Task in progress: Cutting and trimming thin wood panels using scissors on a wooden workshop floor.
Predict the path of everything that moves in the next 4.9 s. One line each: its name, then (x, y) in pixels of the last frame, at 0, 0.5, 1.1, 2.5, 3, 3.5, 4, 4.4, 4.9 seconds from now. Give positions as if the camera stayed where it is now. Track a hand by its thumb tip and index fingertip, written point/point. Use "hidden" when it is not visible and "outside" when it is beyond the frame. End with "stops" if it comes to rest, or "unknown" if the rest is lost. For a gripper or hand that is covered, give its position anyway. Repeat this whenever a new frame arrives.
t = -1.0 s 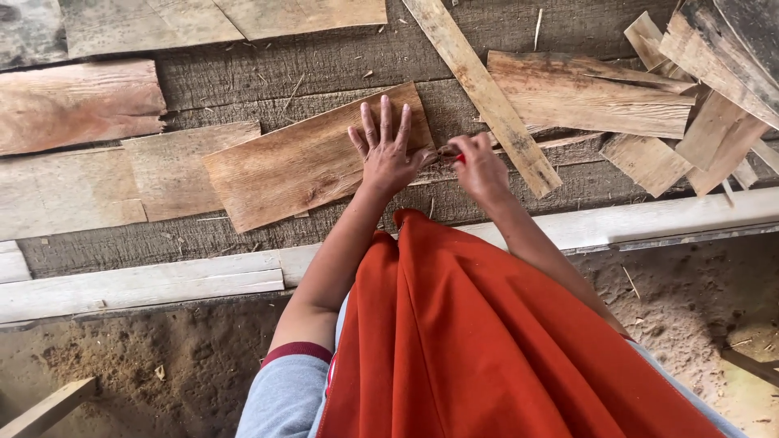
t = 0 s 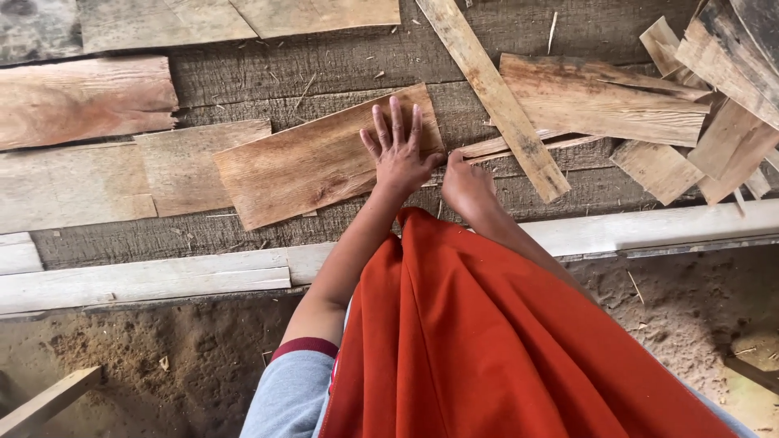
orange-brown wood veneer panel: (329, 158) (329, 158) (328, 160) (327, 163) (328, 156) (386, 102) (422, 99) (412, 56) (465, 6)
red utility knife: (448, 159) (455, 163) (451, 165) (507, 167) (484, 168) (515, 151) (552, 153) (575, 115) (535, 115)
long narrow wooden strip: (488, 89) (488, 89) (488, 89) (460, 177) (453, 181) (464, 186) stops
cracked tan wood veneer panel: (604, 102) (604, 102) (604, 102) (604, 102) (604, 102) (604, 102) (604, 102) (604, 102) (597, 139)
left hand: (441, 158)/(418, 107) (443, 165)/(419, 109) (442, 163)/(418, 109) (332, 122)/(319, 93) (352, 120)/(345, 119) (325, 99)/(270, 68) (354, 129)/(337, 145) (344, 110)/(345, 118) (390, 60)/(394, 68)
right hand: (454, 176)/(453, 174) (462, 177)/(462, 174) (454, 184)/(455, 181) (508, 193)/(497, 167) (458, 165)/(460, 146) (496, 126)/(505, 115) (536, 123)/(546, 118) (565, 81)/(565, 81) (532, 120)/(532, 114)

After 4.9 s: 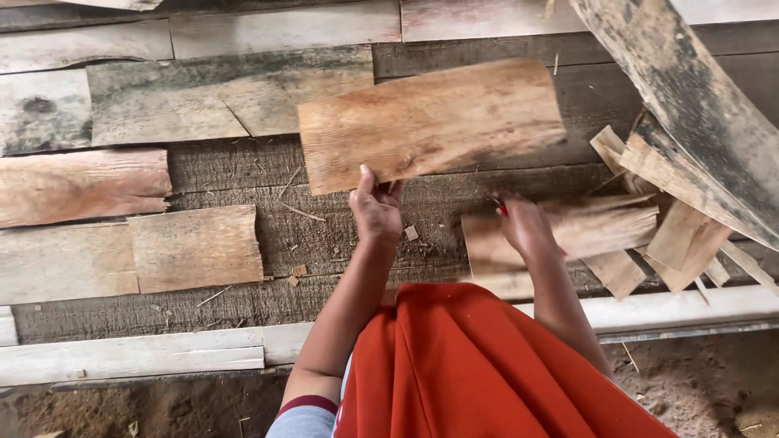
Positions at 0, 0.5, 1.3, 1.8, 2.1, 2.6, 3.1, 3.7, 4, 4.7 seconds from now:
orange-brown wood veneer panel: (431, 125) (443, 105) (451, 90) (490, 82) (486, 72) (484, 75) (481, 67) stops
red utility knife: (502, 209) (497, 195) (488, 170) (496, 146) (495, 142) (496, 144) (507, 150) (509, 148) stops
left hand: (364, 168)/(370, 171) (366, 153)/(372, 159) (401, 130)/(411, 138) (402, 119)/(404, 119) (381, 129)/(382, 93) (385, 136)/(387, 101) (423, 102)/(423, 68) (452, 101)/(440, 68) stops
right hand: (499, 214)/(499, 207) (427, 144)/(427, 148) (488, 133)/(489, 140) (503, 114)/(505, 120) (501, 109)/(502, 115) (498, 111)/(507, 120) (513, 108)/(512, 123) stops

